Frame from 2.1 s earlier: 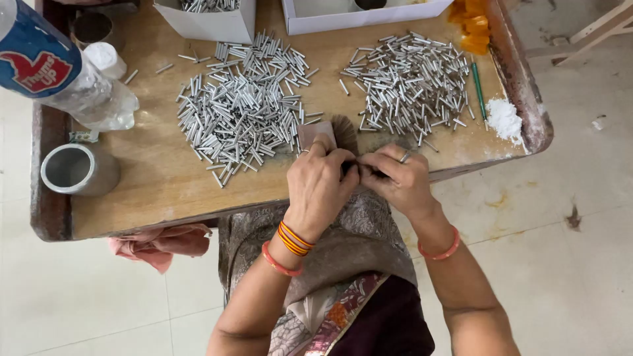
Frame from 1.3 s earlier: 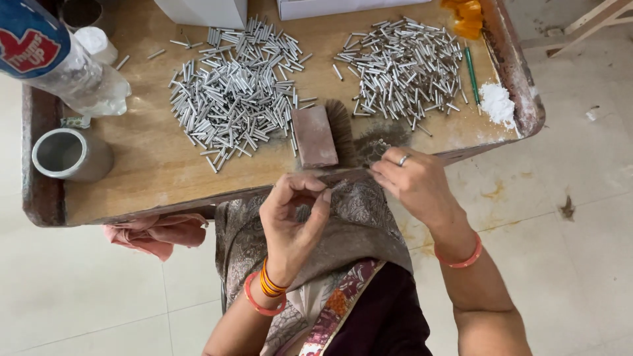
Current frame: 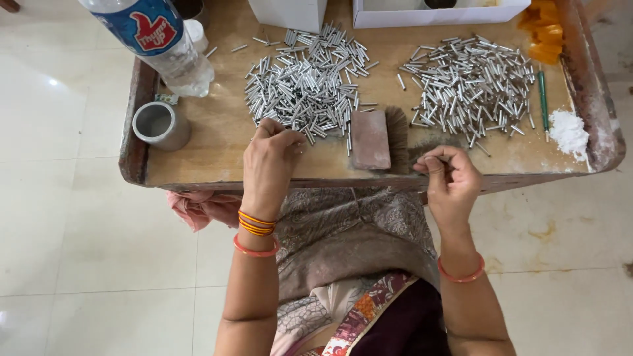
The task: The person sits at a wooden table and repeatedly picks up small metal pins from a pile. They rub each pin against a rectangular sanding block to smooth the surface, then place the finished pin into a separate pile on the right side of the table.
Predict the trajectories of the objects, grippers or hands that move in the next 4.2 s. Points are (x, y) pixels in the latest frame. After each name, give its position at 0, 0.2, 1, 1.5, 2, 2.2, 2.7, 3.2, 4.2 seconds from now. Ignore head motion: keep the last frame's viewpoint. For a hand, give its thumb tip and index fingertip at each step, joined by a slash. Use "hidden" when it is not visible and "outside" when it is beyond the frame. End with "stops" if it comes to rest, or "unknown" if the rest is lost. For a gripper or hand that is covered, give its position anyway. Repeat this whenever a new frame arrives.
small silver metal pin: hidden hidden hidden (327, 76) (386, 176) (393, 192) (395, 194) (386, 193) (377, 194)
left hand: (299, 146)/(300, 138) (320, 143)/(319, 138) (341, 135)/(338, 130) (324, 79)/(329, 70) (381, 180)/(383, 167) (390, 197)/(384, 171) (389, 199)/(352, 158) (375, 191)/(345, 169) (375, 195)/(343, 167)
right hand: (429, 155)/(431, 154) (429, 153)/(430, 153) (429, 152)/(431, 150) (430, 152)/(431, 150) (421, 179)/(421, 177) (413, 192)/(412, 189) (406, 194)/(407, 191) (392, 200)/(395, 187) (383, 202)/(386, 189)

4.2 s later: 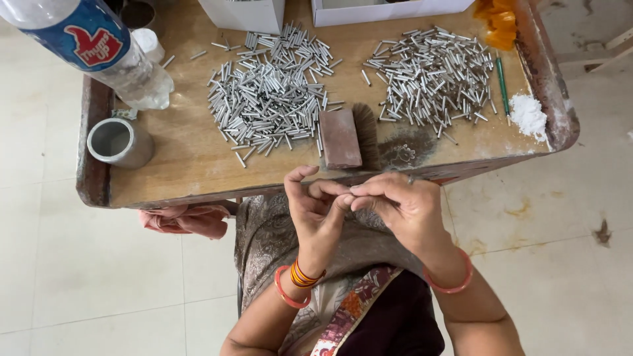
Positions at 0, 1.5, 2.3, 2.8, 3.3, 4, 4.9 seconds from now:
small silver metal pin: hidden hidden hidden hidden (311, 164) (370, 183) (367, 197)
left hand: (350, 195)/(315, 170) (370, 149)/(368, 136) (359, 189)/(352, 172) (372, 192)/(354, 166) (308, 168)/(307, 158) (359, 189)/(357, 181) (359, 196)/(323, 176)
right hand: (357, 201)/(358, 188) (377, 154)/(380, 142) (400, 172)/(403, 166) (373, 207)/(383, 195) (397, 166)/(395, 166) (391, 189)/(390, 184) (383, 192)/(388, 185)

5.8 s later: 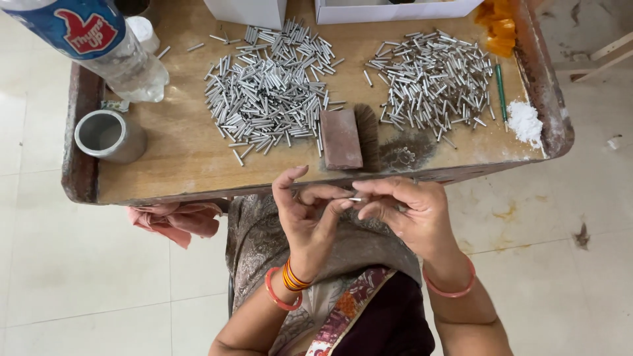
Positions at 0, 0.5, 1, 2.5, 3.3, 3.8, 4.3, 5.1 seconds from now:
small silver metal pin: (354, 200) (358, 146) (362, 90) stops
small silver metal pin: hidden hidden hidden hidden (318, 158) (349, 170) (368, 191) (358, 195)
left hand: (346, 200)/(304, 169) (362, 171)/(330, 134) (358, 159)/(357, 132) (373, 197)/(361, 160) (315, 162)/(316, 149) (341, 175)/(340, 170) (364, 194)/(330, 164) (347, 195)/(313, 173)
right hand: (364, 210)/(361, 186) (394, 139)/(419, 106) (383, 143)/(383, 128) (391, 189)/(396, 184) (392, 169)/(391, 167) (389, 172)/(389, 171) (380, 190)/(381, 186) (362, 205)/(361, 190)

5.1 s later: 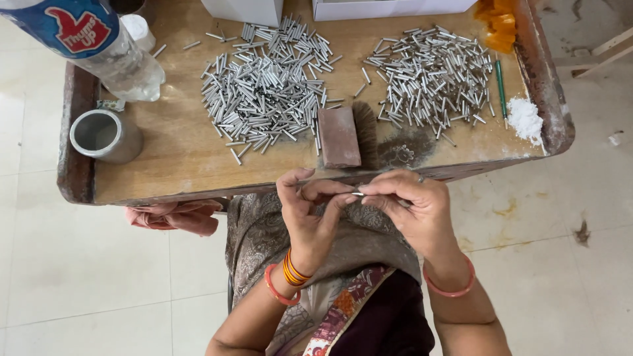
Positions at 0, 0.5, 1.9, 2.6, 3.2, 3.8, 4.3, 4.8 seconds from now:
left hand: (346, 194)/(312, 172) (347, 199)/(310, 175) (364, 156)/(364, 141) (368, 170)/(363, 132) (380, 193)/(362, 156) (327, 184)/(323, 174) (303, 144)/(302, 142) (359, 200)/(333, 171)
right hand: (361, 204)/(360, 189) (361, 204)/(362, 193) (375, 158)/(375, 144) (398, 167)/(402, 151) (386, 204)/(392, 196) (382, 181)/(383, 177) (396, 157)/(397, 156) (380, 193)/(379, 189)

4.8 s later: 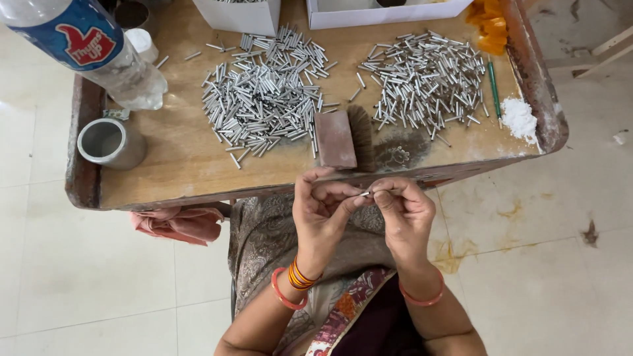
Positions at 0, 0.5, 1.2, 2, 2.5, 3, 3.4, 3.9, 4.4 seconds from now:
small silver metal pin: (364, 194) (360, 195) (354, 198) (348, 196) hidden hidden hidden hidden hidden
left hand: (358, 199)/(333, 171) (348, 194)/(319, 183) (347, 201)/(311, 182) (341, 196)/(309, 178) (368, 169)/(356, 126) (358, 157)/(360, 135) (368, 154)/(366, 143) (368, 174)/(362, 132) (367, 195)/(357, 164)
right hand: (378, 192)/(378, 189) (371, 193)/(377, 184) (364, 203)/(362, 192) (358, 202)/(366, 181) (405, 144)/(410, 111) (376, 152)/(372, 140) (375, 159)/(376, 148) (395, 168)/(401, 159) (392, 184)/(397, 178)

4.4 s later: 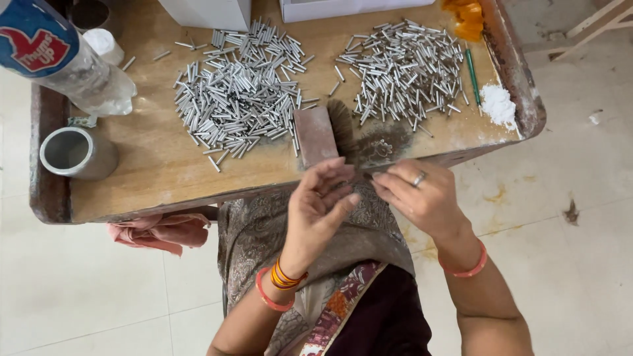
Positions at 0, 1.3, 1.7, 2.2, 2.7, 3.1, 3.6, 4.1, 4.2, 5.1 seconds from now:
small silver metal pin: hidden hidden (344, 184) (350, 198) (341, 199) (341, 204) (337, 199) hidden hidden hidden
left hand: (351, 195)/(340, 165) (280, 135)/(275, 137) (335, 189)/(336, 183) (346, 203)/(309, 177) (332, 198)/(301, 184) (332, 206)/(293, 182) (332, 199)/(301, 186) (350, 168)/(336, 132) (343, 172)/(336, 140) (352, 160)/(348, 151)
right hand: (376, 183)/(380, 176) (371, 153)/(371, 150) (370, 188)/(367, 185) (361, 197)/(362, 194) (348, 205)/(349, 193) (344, 214)/(343, 201) (347, 201)/(345, 195) (395, 149)/(385, 110) (391, 152)/(384, 119) (364, 161)/(367, 153)

